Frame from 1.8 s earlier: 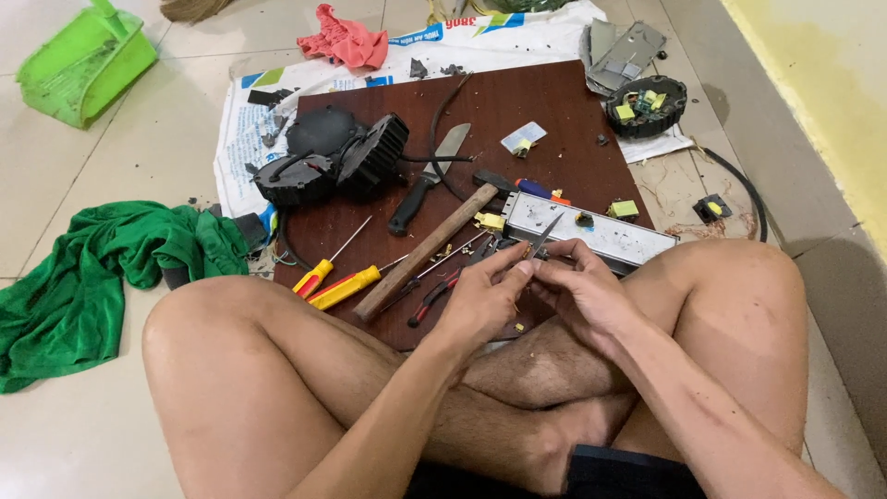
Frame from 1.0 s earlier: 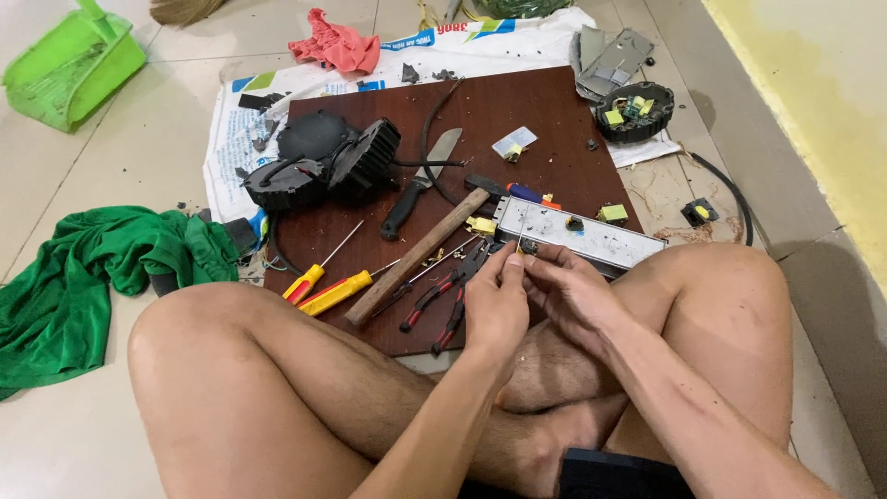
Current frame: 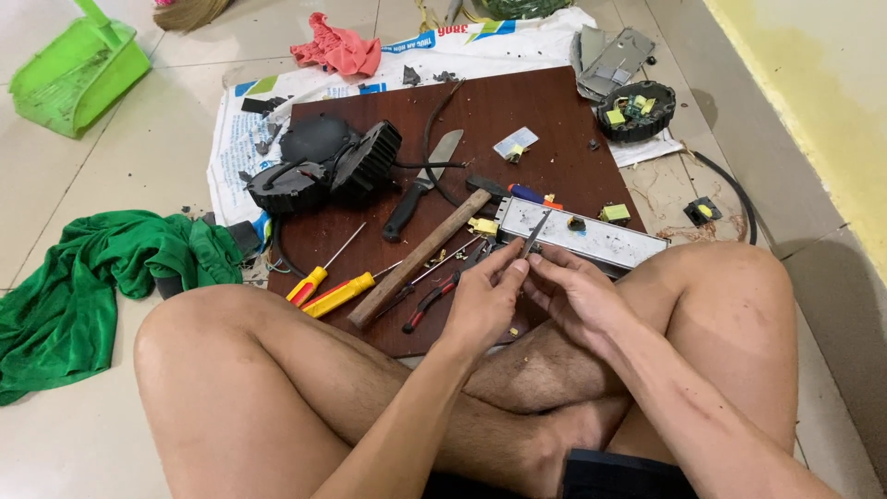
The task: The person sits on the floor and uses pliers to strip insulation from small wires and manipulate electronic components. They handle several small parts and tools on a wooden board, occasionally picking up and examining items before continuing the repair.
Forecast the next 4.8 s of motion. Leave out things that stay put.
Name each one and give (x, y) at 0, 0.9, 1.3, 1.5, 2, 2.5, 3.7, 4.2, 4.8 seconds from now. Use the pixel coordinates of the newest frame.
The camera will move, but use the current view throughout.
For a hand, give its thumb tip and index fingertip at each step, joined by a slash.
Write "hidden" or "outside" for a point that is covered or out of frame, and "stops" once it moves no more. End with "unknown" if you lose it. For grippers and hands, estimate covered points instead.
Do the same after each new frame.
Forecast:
small wooden-handled knife: (524, 254) (527, 255) (487, 261) (478, 264) (534, 255) (538, 262) (441, 274) (413, 257) (522, 248)
small yellow-taped coil: (534, 248) (536, 249) (529, 246) (525, 251) (544, 254) (538, 253) (541, 257) (533, 261) (534, 269)
wooden-handled hammer: (421, 255) (421, 255) (421, 255) (421, 255) (421, 255) (421, 255) (369, 237) stops
small yellow and red screwdriver: (317, 274) (317, 274) (317, 274) (317, 274) (317, 274) (317, 274) (305, 288) (317, 282) (317, 282)
red and black pliers: (445, 288) (445, 288) (445, 288) (445, 288) (445, 288) (445, 288) (458, 303) (429, 263) (417, 262)
pale yellow tape piece: (484, 227) (484, 227) (484, 227) (484, 227) (484, 227) (484, 227) (484, 227) (445, 201) (445, 201)
left hand: (522, 267)/(521, 244) (530, 269)/(524, 250) (501, 248)/(493, 253) (513, 257)/(500, 250) (533, 268)/(538, 252) (544, 276)/(542, 251) (461, 288)/(425, 266) (416, 288)/(391, 258) (534, 254)/(542, 256)
right hand: (530, 255)/(531, 246) (525, 259)/(537, 250) (539, 251)/(537, 243) (543, 251)/(534, 254) (557, 244)/(541, 250) (559, 247)/(547, 257) (558, 252)/(536, 250) (550, 259)/(532, 261) (535, 259)/(527, 257)

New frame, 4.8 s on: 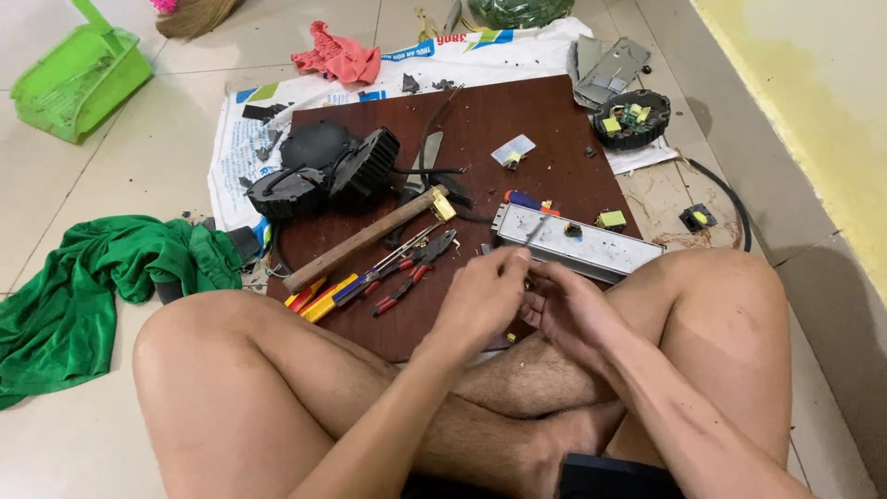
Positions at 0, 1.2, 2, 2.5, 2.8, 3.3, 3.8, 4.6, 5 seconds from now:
small wooden-handled knife: (518, 254) (534, 271) (534, 271) (534, 268) (536, 270) (534, 271) (536, 269) (532, 266) (539, 267)
left hand: (531, 260)/(539, 261) (533, 284)/(527, 261) (538, 278)/(543, 252) (534, 278)/(538, 253) (538, 280)/(541, 257) (534, 278)/(534, 257) (529, 276)/(532, 257) (534, 276)/(536, 258) (538, 279)/(535, 254)
right hand: (532, 265)/(524, 263) (552, 244)/(536, 260) (554, 244)/(546, 270) (557, 246)/(544, 267) (558, 248)/(546, 266) (546, 258)/(537, 265) (547, 260)/(535, 259) stops

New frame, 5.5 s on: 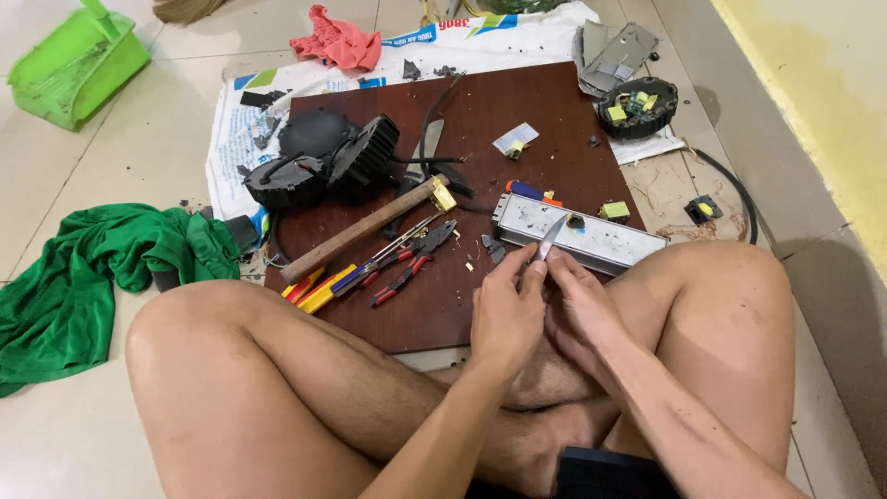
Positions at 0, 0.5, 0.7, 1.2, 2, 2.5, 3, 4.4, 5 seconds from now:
small wooden-handled knife: (539, 259) (537, 262) (535, 266) (533, 266) (504, 265) (531, 259) (524, 252) (478, 283) (463, 271)
small yellow-taped coil: (538, 256) (535, 255) (536, 255) (538, 261) (541, 257) (541, 249) (537, 251) (497, 280) (492, 269)
left hand: (540, 270)/(537, 251) (537, 275)/(539, 250) (537, 278)/(543, 246) (531, 281)/(535, 254) (499, 252)/(505, 241) (535, 272)/(531, 248) (523, 263)/(523, 247) (509, 297)/(498, 280) (500, 284)/(482, 260)
right hand: (551, 250)/(538, 252) (550, 250)/(539, 245) (553, 250)/(543, 242) (551, 255)/(540, 250) (561, 246)/(542, 240) (558, 238)/(539, 251) (551, 241)/(536, 253) (507, 275)/(505, 291) (504, 276)/(494, 261)

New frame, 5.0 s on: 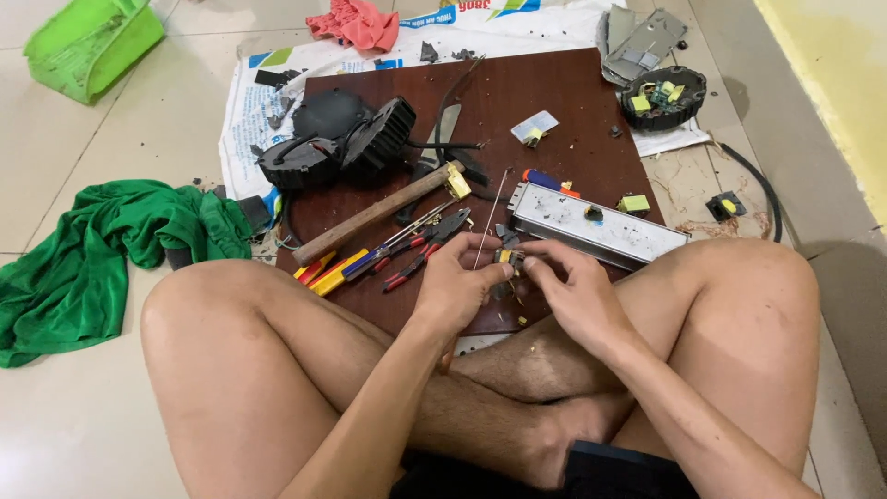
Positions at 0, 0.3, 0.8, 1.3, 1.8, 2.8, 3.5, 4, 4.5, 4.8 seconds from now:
small wooden-handled knife: (478, 259) (494, 265) (496, 264) (501, 250) (502, 246) (549, 249) (560, 247) (569, 246) (550, 241) (477, 264)
small yellow-taped coil: (507, 258) (517, 262) (528, 255) (551, 243) (570, 242) (561, 242) (560, 233) (564, 235) (559, 237) (590, 196)
left hand: (515, 273)/(497, 248) (518, 280)/(518, 254) (523, 266)/(519, 252) (511, 242)/(521, 259) (508, 256)/(501, 250) (540, 259)/(540, 247) (549, 264)/(547, 240) (563, 258)/(557, 242) (546, 254)/(546, 239) (484, 281)/(472, 257)
right hand: (520, 265)/(510, 250) (520, 277)/(518, 263) (526, 263)/(531, 247) (566, 233)/(553, 240) (589, 230)/(563, 230) (578, 230)/(578, 229) (574, 231)/(568, 226) (577, 235)/(570, 223) (571, 230)/(561, 222) (576, 206)/(585, 198)

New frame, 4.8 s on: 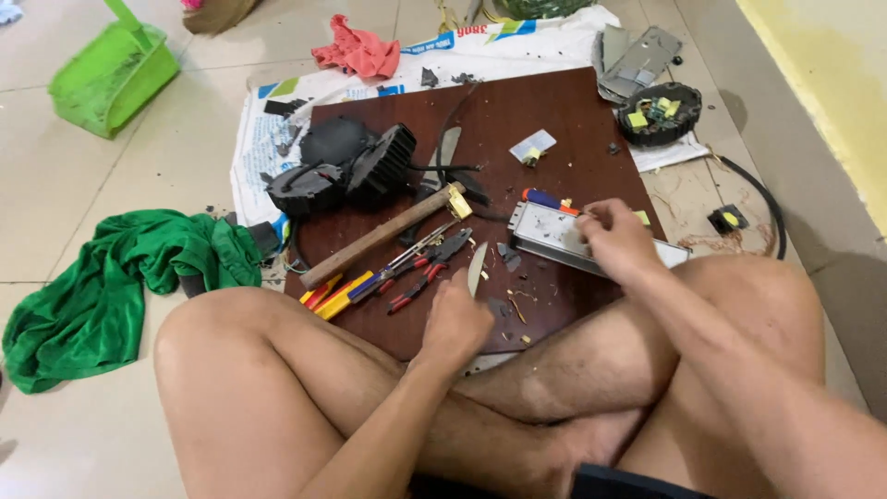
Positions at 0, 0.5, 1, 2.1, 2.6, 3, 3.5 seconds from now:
small wooden-handled knife: (470, 291) (459, 271) (460, 271) (444, 296) stops
small yellow-taped coil: (585, 215) (606, 183) (592, 167) stops
yellow-green block transformer: (640, 219) (640, 219) (640, 219) (565, 233) stops
left hand: (481, 303)/(470, 278) (454, 309)/(458, 275) (448, 317)/(456, 287) (450, 304)/(431, 287) (450, 315)/(441, 301) (456, 315)/(445, 304) (429, 287)/(413, 281)
right hand: (573, 224)/(581, 216) (601, 192)/(612, 183) (631, 186)/(652, 182) (577, 247)/(564, 217) (573, 244)/(577, 220) (583, 248)/(581, 201) (580, 238)/(575, 220)

